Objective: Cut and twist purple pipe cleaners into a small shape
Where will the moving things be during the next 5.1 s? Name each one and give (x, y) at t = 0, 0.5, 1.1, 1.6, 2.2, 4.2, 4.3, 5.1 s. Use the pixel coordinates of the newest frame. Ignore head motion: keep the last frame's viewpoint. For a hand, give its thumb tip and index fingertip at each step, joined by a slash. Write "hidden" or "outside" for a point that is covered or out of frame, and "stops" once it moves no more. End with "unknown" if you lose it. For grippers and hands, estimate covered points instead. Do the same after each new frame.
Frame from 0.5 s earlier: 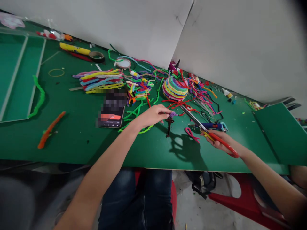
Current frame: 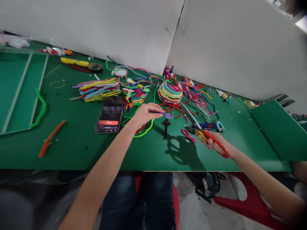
red and yellow scissors: (204, 133) (203, 136) (203, 140) (201, 143) (199, 147) (198, 140) (198, 140) (195, 139)
purple pipe cleaner shape: (166, 115) (163, 114) (160, 116) (163, 120) (163, 126) (163, 116) stops
left hand: (164, 116)/(164, 113) (164, 116)/(162, 113) (164, 111)/(160, 111) (165, 114)/(161, 114) (168, 122)/(165, 121) (168, 110)/(161, 111) stops
right hand: (205, 139)/(196, 136) (206, 143)/(196, 140) (205, 145)/(194, 144) unknown

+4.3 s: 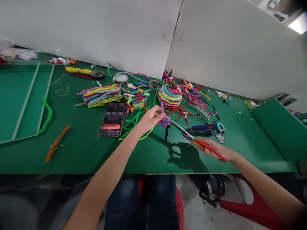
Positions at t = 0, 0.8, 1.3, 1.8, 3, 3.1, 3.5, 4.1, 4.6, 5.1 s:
red and yellow scissors: (198, 141) (195, 141) (196, 141) (206, 158) (206, 152) stops
purple pipe cleaner shape: (164, 119) (164, 120) (164, 120) (157, 104) (174, 121) (171, 126) (165, 127) (169, 123) (165, 107) (170, 112)
dark brown pipe cleaner shape: (166, 132) (166, 132) (166, 132) (166, 132) (166, 132) (166, 132) (166, 132) (173, 126) (182, 119) (172, 118)
left hand: (168, 113)/(162, 114) (168, 114)/(162, 114) (167, 115)/(163, 116) (154, 103)/(150, 105) (166, 120)/(167, 112) (163, 118)/(165, 111) (138, 102)/(137, 99) (172, 127)/(165, 122) (165, 111)/(165, 116) (169, 117)/(171, 116)
right hand: (205, 152)/(191, 145) (197, 148)/(190, 147) (195, 147)/(194, 148) (207, 163)/(206, 153) (175, 115)/(174, 116) (172, 121)/(171, 121) (177, 115)/(175, 115) (168, 120)/(172, 119) (186, 108)/(188, 111) (175, 113)/(176, 112)

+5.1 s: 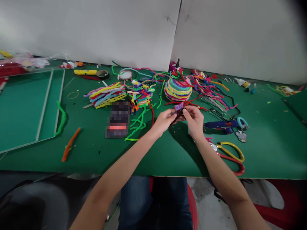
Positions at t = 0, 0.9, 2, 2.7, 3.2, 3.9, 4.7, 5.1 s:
purple pipe cleaner shape: (178, 109) (181, 111) (184, 115) (183, 104) (191, 105) (182, 108) (175, 112) (173, 111)
dark brown pipe cleaner shape: (179, 116) (182, 116) (190, 111) (190, 105) (195, 109) (182, 112) (177, 112) (174, 110)
left hand: (177, 114)/(179, 113) (180, 118)/(183, 118) (180, 120)/(178, 125) (183, 117)/(180, 122) (182, 118)/(181, 120) (179, 122)/(177, 123) (176, 116)/(177, 108) (174, 108)/(174, 108)
right hand: (184, 110)/(185, 109) (187, 109)/(187, 108) (197, 107)/(196, 109) (180, 112)/(178, 114) (184, 109)/(180, 113) (178, 113)/(183, 121) (173, 119)/(178, 124) (172, 120)/(177, 120)

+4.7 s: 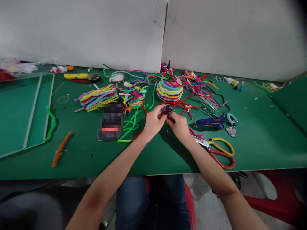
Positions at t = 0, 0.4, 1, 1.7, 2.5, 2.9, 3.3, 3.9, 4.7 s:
red and yellow scissors: (213, 147) (213, 147) (213, 147) (213, 147) (213, 147) (209, 146) (206, 148) (197, 137) (193, 135)
purple pipe cleaner shape: (166, 111) (164, 110) (159, 103) (173, 119) (172, 117) (158, 119) (156, 117) (162, 110) (164, 114)
dark brown pipe cleaner shape: (167, 111) (163, 109) (157, 102) (175, 120) (174, 117) (156, 123) (154, 121) hidden hidden
left hand: (167, 115)/(168, 107) (164, 108)/(164, 107) (158, 101)/(160, 102) (171, 122)/(175, 122) (171, 119)/(172, 123) (164, 113)/(165, 115) (162, 109)/(162, 111) (164, 110)/(167, 111) (169, 115)/(172, 119)
right hand: (165, 118)/(169, 122) (163, 119)/(168, 118) (172, 112)/(173, 111) (176, 122)/(172, 120) (196, 139)/(194, 130) (229, 157)/(222, 147) (217, 155)/(212, 149) (198, 149)/(195, 132) (192, 139)/(196, 136)

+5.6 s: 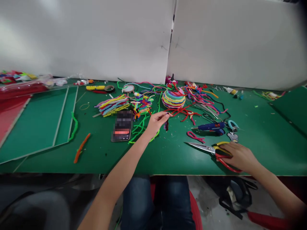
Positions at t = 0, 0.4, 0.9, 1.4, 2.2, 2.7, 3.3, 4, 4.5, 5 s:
purple pipe cleaner shape: (166, 123) (171, 108) (183, 118) (182, 122) (165, 110) (155, 103) stops
dark brown pipe cleaner shape: (167, 126) (174, 106) (184, 116) (181, 121) (166, 109) (156, 102) stops
bunch of green pipe cleaners: (139, 128) (139, 128) (139, 128) (139, 128) (139, 128) (139, 128) (147, 130) (149, 116) (152, 111) (175, 128)
left hand: (170, 115)/(171, 116) (168, 116)/(167, 116) (179, 126)/(179, 125) (176, 127)/(174, 127) (158, 106)/(154, 107) (146, 123)/(141, 121) (148, 118)/(146, 117) (148, 119)/(145, 121) (156, 111)/(155, 108) (176, 133)/(174, 138)
right hand: (220, 155)/(219, 149) (195, 137)/(195, 134) (180, 119)/(176, 120) (178, 123)/(177, 122) (171, 129)/(170, 124) (168, 135)/(166, 133) (171, 131)/(169, 131) (169, 136)/(165, 137) (170, 133)/(168, 132) (177, 124)/(169, 124)

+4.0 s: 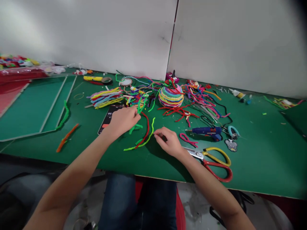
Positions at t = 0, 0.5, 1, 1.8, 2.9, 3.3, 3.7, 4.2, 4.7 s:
bunch of green pipe cleaners: (139, 112) (142, 107) (164, 129) (180, 126) (168, 132) (169, 131) (169, 131) (166, 126) (158, 119)
long lavender and tan pipe cleaners: hidden hidden hidden (157, 74) (154, 78) (153, 81) (154, 70) (150, 44) (168, 124)
left hand: (137, 115)/(135, 117) (144, 107)/(144, 104) (165, 134)/(162, 138) (154, 77)/(154, 79) unknown
right hand: (156, 136)/(153, 136) (158, 133)/(156, 131) (166, 123)/(159, 122) (176, 121)/(173, 125) (165, 122)/(164, 126) (165, 122)/(164, 127) (164, 123)/(163, 127) (164, 125)/(163, 118) (168, 124)/(165, 125)

